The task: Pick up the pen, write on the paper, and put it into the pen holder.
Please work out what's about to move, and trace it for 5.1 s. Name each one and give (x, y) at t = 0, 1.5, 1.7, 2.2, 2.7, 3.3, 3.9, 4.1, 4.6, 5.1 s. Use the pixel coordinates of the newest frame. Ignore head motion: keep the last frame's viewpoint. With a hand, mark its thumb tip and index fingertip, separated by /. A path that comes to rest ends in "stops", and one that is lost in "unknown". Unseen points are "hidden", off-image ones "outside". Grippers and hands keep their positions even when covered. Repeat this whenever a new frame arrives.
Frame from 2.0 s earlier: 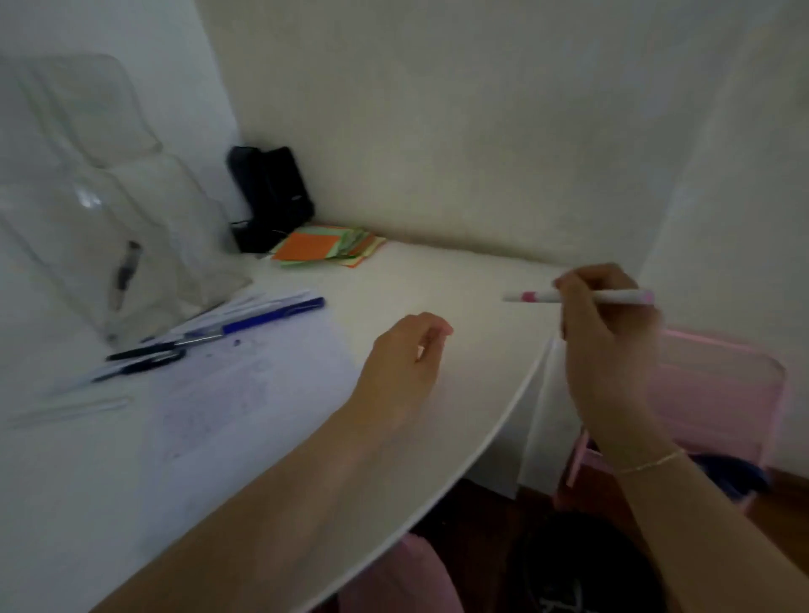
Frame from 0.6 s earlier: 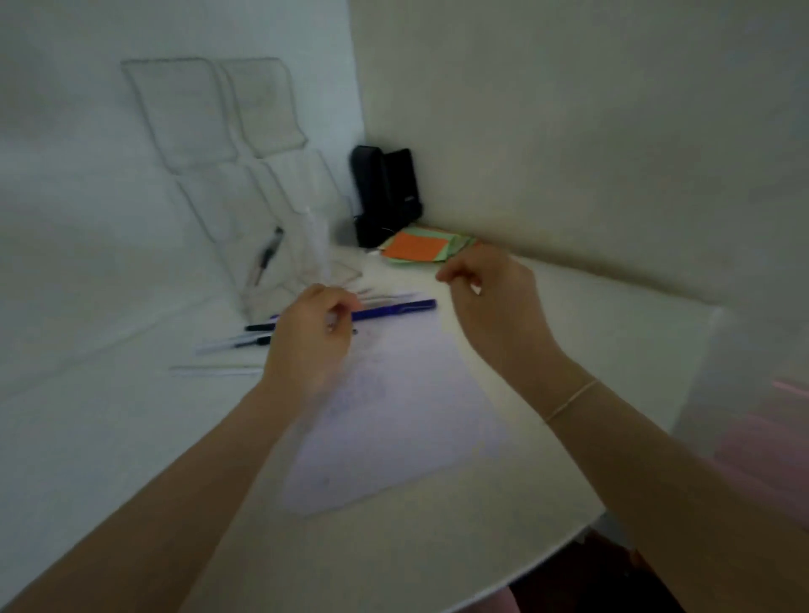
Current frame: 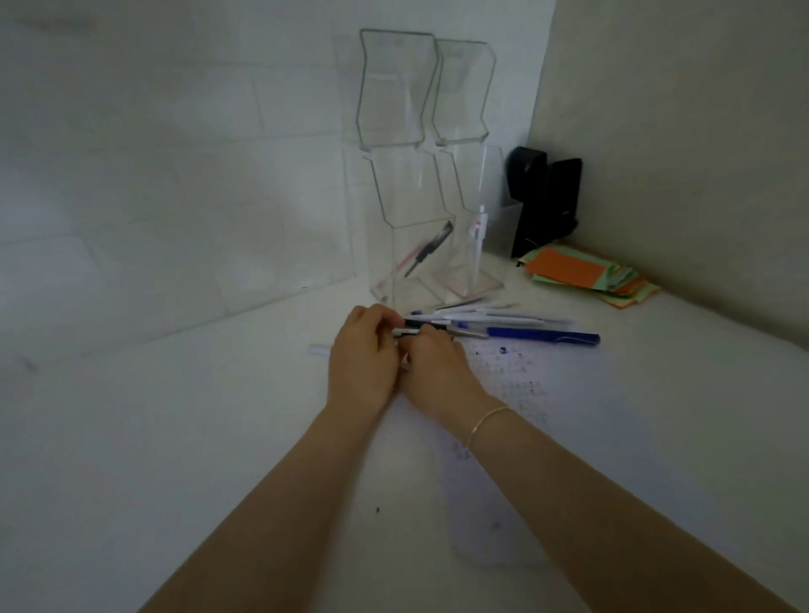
white retractable pen: (423, 332) (567, 347) (573, 365) (569, 389) (567, 387) (564, 389) (576, 393) (569, 376) (556, 366) (545, 111)
left hand: (379, 331)/(397, 327) (494, 382)/(502, 383) (480, 362)/(484, 355) (473, 392)/(482, 385) (472, 391)/(483, 383) (472, 390)/(483, 383) (510, 404)/(506, 399) (506, 399)/(500, 403) (501, 395)/(494, 397) (449, 291)/(453, 283)
right hand: (397, 361)/(396, 361) (548, 307)/(534, 350) (539, 343)/(525, 362) (508, 391)/(526, 420) (510, 394)/(532, 419) (506, 397)/(526, 421) (525, 360)/(513, 393) (536, 342)/(524, 375) (603, 322)/(555, 351) (547, 100)/(566, 70)

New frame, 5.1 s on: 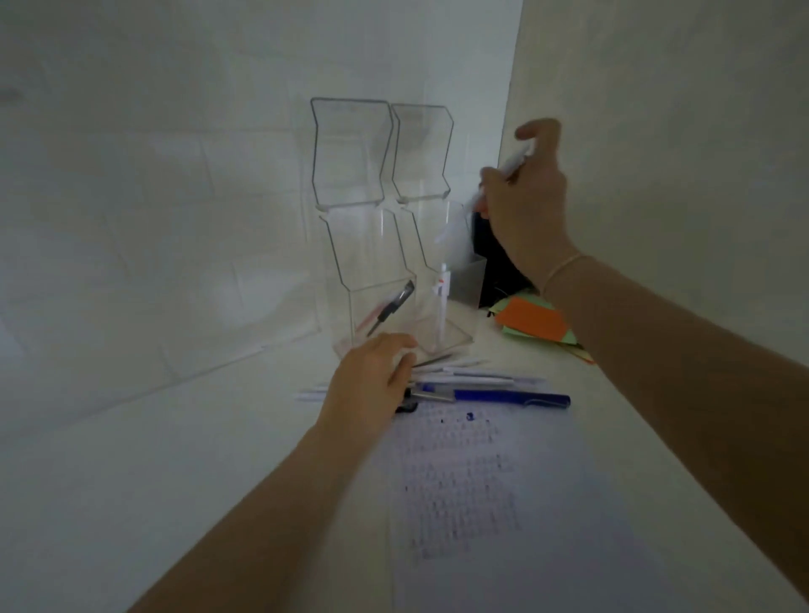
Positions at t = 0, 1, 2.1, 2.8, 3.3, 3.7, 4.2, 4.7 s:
white retractable pen: (501, 174) hidden (447, 320) stops
white pen with light blue band: hidden (474, 377) (467, 344) (538, 378) (533, 473) (529, 471) stops
left hand: (410, 356)/(415, 346) (427, 380)/(424, 378) (446, 392)/(439, 382) (434, 404)/(441, 401) (462, 478)/(458, 452) stops
right hand: (498, 169)/(515, 141) (478, 379)/(473, 382) (492, 282)/(480, 303) (479, 369)/(486, 393) (476, 464)/(493, 500) stops

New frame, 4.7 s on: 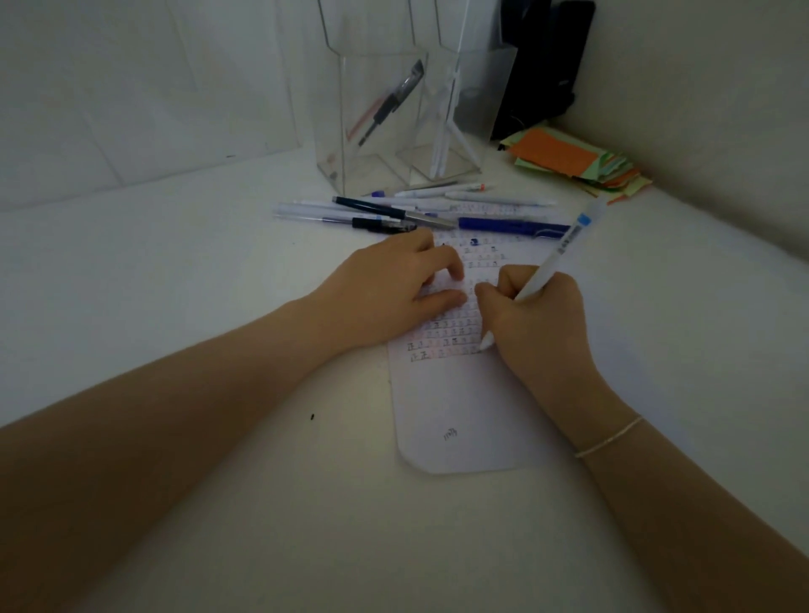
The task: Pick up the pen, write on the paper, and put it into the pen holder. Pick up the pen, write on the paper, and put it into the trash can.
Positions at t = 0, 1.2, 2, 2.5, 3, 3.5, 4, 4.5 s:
white pen with light blue band: (541, 277) outside (448, 121) (458, 121) stops
dark pen with silver cap: (396, 212) (396, 212) (396, 212) (407, 207) (404, 131) (402, 148) (443, 187) (526, 205)
left hand: (463, 290)/(457, 272) (392, 199)/(392, 198) (365, 225)/(370, 211) (362, 228)/(367, 211) (371, 172)/(362, 184) (398, 189)/(401, 206) (424, 205)/(446, 184) (414, 220)/(393, 235)
right hand: (483, 283)/(503, 310) outside (467, 27)/(464, 54) (443, 209)/(433, 209) (444, 166)/(438, 162) (397, 177)/(415, 183) (421, 175)/(414, 202) (484, 199)/(481, 206)

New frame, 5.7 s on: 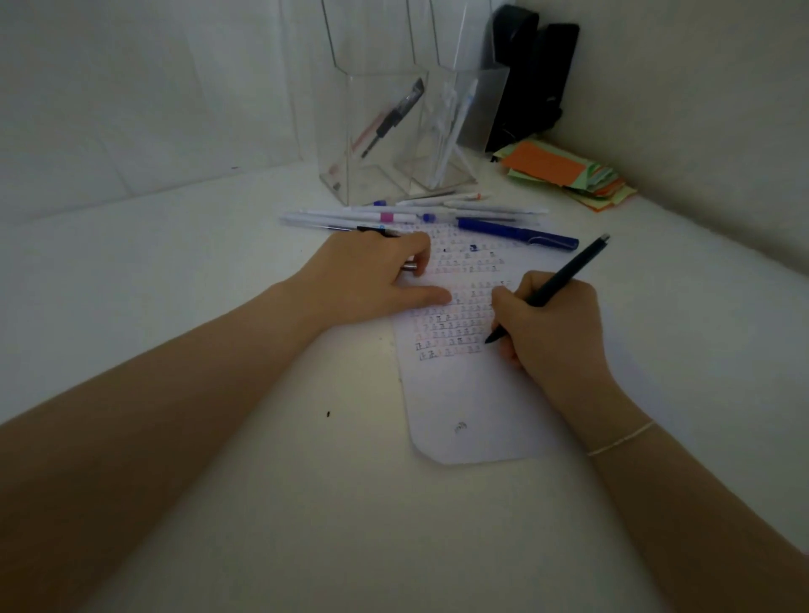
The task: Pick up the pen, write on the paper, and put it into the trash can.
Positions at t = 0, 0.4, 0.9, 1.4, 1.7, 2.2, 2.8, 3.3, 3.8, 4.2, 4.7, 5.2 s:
dark pen with silver cap: (547, 289) (546, 289) (541, 292) (542, 273) (525, 277) (494, 282) (686, 225) outside hidden hidden hidden hidden
blue fountain pen: (517, 234) (517, 234) (517, 234) (517, 234) (517, 234) (517, 234) (517, 234) (517, 234) (517, 234) (517, 234) (554, 214) (571, 130)
left hand: (450, 292)/(416, 269) (449, 292)/(415, 269) (451, 293)/(417, 270) (446, 278)/(451, 278) (453, 277)/(450, 289) (463, 276)/(465, 297) (567, 259)/(548, 208) outside outside outside (450, 250)/(457, 253) (524, 203)/(517, 194)
right hand: (498, 291)/(510, 318) (497, 292)/(512, 319) (496, 296)/(509, 321) (509, 241)/(499, 253) (506, 247)/(503, 259) (501, 253)/(470, 276) (659, 199)/(650, 215) outside outside outside (527, 236)/(515, 216) (497, 174)/(511, 173)

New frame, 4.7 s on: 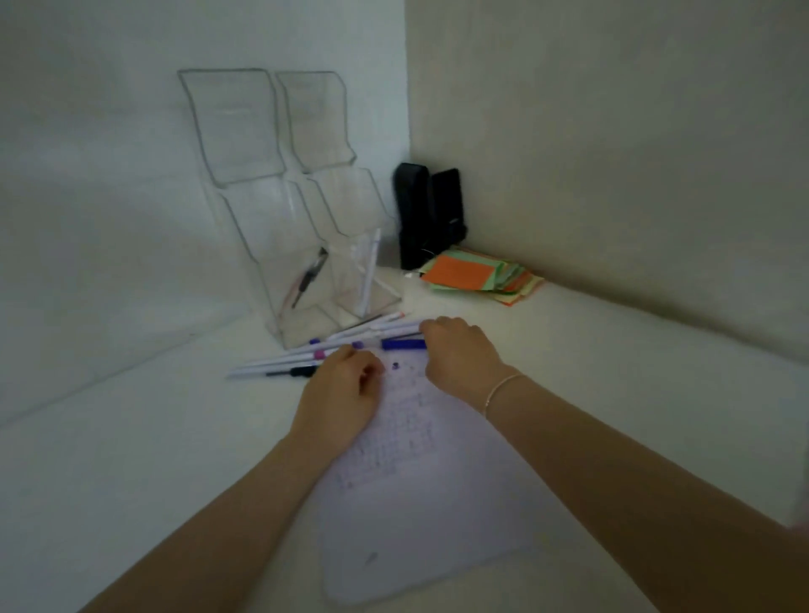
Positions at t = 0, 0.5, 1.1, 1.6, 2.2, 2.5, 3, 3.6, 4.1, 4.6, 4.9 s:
blue fountain pen: (425, 344) (405, 312) (474, 279) (457, 399) (457, 398) (460, 398) (461, 399) (455, 401) (449, 398) (407, 405) (412, 406)
left hand: (372, 374)/(380, 374) (403, 337)/(405, 326) (372, 361)/(356, 373) (389, 399)/(350, 403) (389, 398)/(353, 400) (389, 399)/(354, 398) (391, 401)/(353, 400) (390, 399)/(352, 401) (392, 408)/(364, 417) (384, 412)/(365, 420) (389, 407)/(371, 418)
right hand: (435, 348)/(425, 331) (380, 317)/(389, 315) (434, 275)/(434, 290) (396, 405)/(414, 428) (392, 419)/(404, 422) (397, 405)/(415, 428) (410, 417)/(424, 431) (410, 417)/(424, 434) (415, 373)/(402, 391) (412, 368)/(389, 394) (406, 382)/(399, 415)

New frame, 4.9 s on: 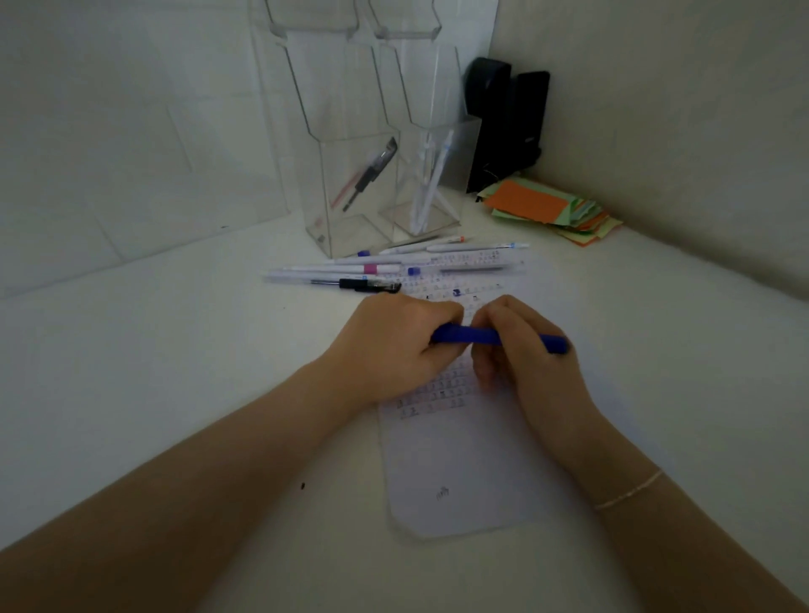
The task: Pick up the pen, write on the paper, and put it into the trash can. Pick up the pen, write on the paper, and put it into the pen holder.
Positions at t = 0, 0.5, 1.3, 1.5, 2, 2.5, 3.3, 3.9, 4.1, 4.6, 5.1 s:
blue fountain pen: (493, 336) (673, 288) outside outside hidden hidden hidden hidden hidden hidden hidden
clear pen with black cap: (334, 283) (334, 283) (334, 283) (334, 283) (334, 283) (344, 286) (403, 258) (445, 278) (457, 274) (544, 245) (540, 328)
left hand: (464, 334)/(440, 344) (573, 316)/(564, 304) outside outside (770, 343)/(798, 351) (362, 290)/(384, 280) (410, 222)/(407, 191) (413, 251)/(428, 269) (401, 232)/(419, 295) (348, 226)/(350, 291) (433, 299)/(398, 303)
right hand: (491, 308)/(478, 344) (653, 268)/(645, 275) outside outside outside (455, 286)/(432, 265) (427, 291)/(424, 266) (441, 234)/(470, 263) (417, 235)/(401, 263) (474, 217)/(463, 252) (478, 340)/(492, 370)

